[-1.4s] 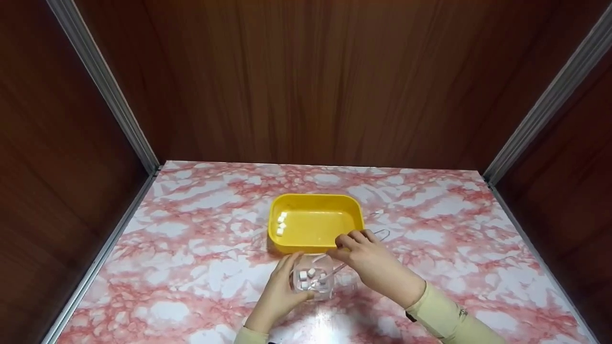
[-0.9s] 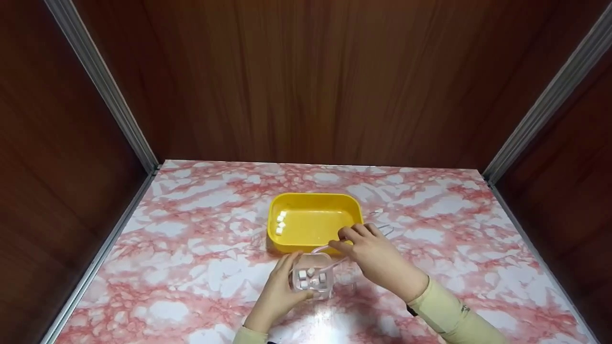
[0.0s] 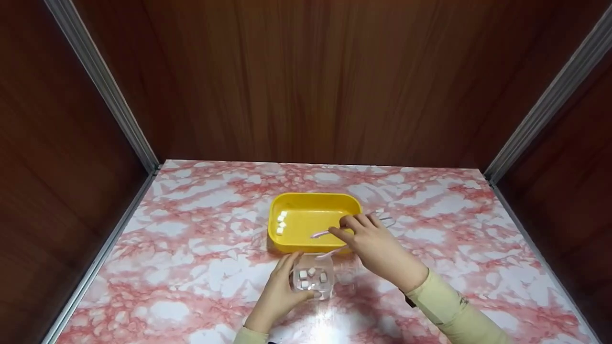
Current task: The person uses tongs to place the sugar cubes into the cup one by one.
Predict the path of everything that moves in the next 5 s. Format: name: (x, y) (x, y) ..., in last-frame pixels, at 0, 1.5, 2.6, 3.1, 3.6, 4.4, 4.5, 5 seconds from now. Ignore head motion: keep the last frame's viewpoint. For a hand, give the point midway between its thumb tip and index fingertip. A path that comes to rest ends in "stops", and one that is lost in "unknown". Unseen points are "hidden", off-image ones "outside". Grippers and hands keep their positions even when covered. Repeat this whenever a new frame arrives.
clear pink plastic tongs: (345, 236) (338, 216) (322, 202) (321, 200) (317, 199) stops
right hand: (345, 234) (335, 215) (321, 202) (320, 199) (316, 198) stops

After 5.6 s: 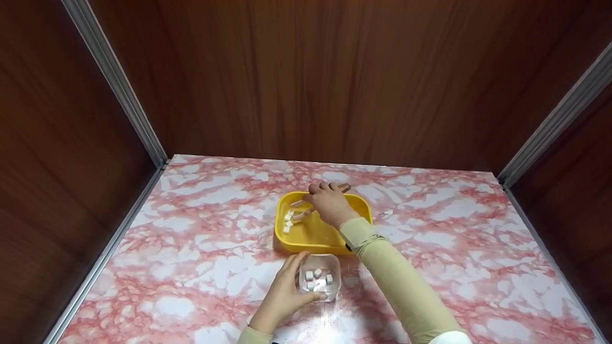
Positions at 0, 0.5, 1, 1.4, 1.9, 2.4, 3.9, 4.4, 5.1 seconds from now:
clear pink plastic tongs: (318, 202) (316, 202) (315, 202) (315, 202) (314, 203) (315, 204) (321, 204) (327, 203) (338, 204)
white sugar cube: (290, 213) (290, 213) (290, 213) (290, 213) (290, 213) (293, 219) (299, 220) (304, 218) (312, 219)
right hand: (315, 200) (313, 200) (313, 200) (312, 201) (311, 200) (313, 205) (317, 206) (324, 203) (335, 205)

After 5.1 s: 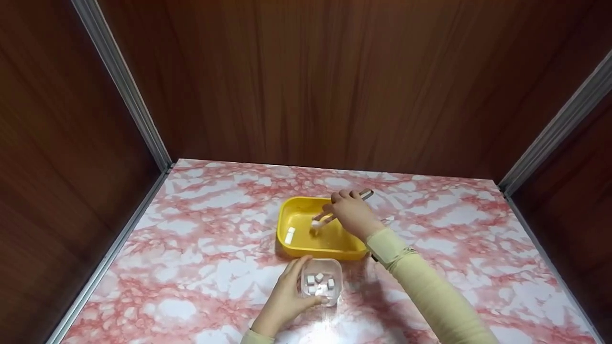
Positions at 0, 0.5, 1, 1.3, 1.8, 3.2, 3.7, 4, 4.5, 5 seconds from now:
clear pink plastic tongs: (339, 209) (347, 213) (352, 218) (354, 219) (360, 225) (345, 260) (345, 262) (345, 262) (345, 262) (348, 258)
white sugar cube: (315, 224) (321, 228) (324, 232) (326, 234) (330, 240) (320, 281) stops
right hand: (337, 210) (343, 214) (345, 217) (348, 219) (353, 224) (341, 263) (341, 265) (341, 265) (340, 264) (343, 260)

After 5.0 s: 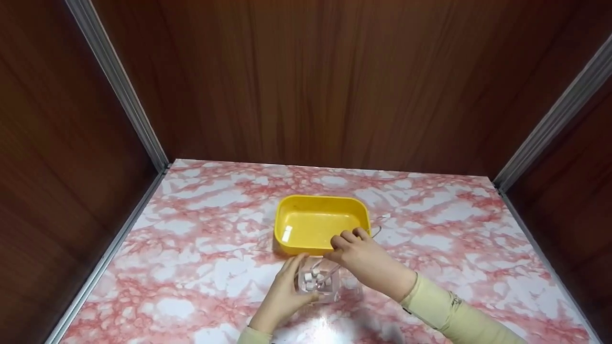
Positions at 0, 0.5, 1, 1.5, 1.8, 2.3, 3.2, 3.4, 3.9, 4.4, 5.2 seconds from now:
clear pink plastic tongs: (344, 254) (347, 247) (347, 238) (345, 229) (341, 225) (337, 219) (330, 217) (329, 216) (327, 214) (323, 213) (320, 212)
right hand: (340, 256) (340, 254) (341, 239) (339, 229) (335, 225) (333, 220) (325, 216) (324, 215) (322, 215) (320, 213) (318, 212)

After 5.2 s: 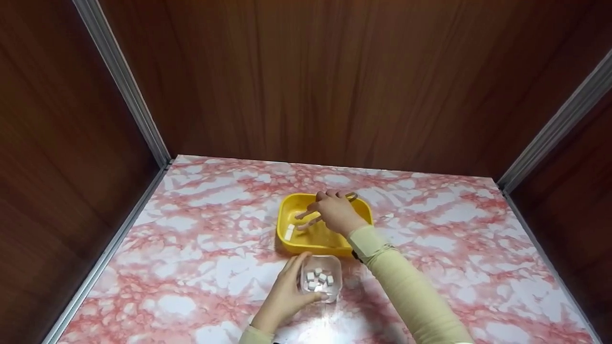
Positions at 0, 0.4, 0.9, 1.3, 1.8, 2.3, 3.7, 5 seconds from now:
clear pink plastic tongs: (323, 211) (319, 213) (317, 212) (316, 213) (318, 214) (319, 214) (319, 214) (337, 212)
white sugar cube: (291, 226) (291, 226) (291, 226) (291, 226) (291, 226) (291, 226) (295, 231) (313, 226)
right hand: (321, 211) (316, 213) (314, 212) (312, 212) (315, 213) (316, 214) (316, 214) (337, 212)

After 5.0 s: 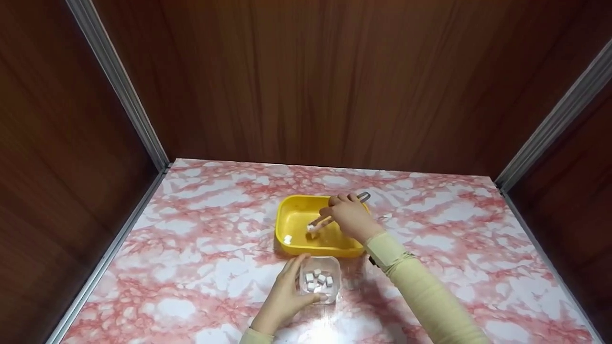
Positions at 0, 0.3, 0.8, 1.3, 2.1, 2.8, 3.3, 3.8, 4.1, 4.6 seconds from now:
clear pink plastic tongs: (336, 213) (339, 214) (344, 215) (351, 216) (355, 220) (351, 234) (346, 249) (342, 256) stops
white sugar cube: (311, 227) (313, 228) (317, 229) (322, 229) (324, 234) (318, 251) (315, 270) (316, 275) stops
right hand: (335, 213) (338, 213) (341, 214) (348, 215) (350, 219) (345, 236) (339, 253) (338, 258) stops

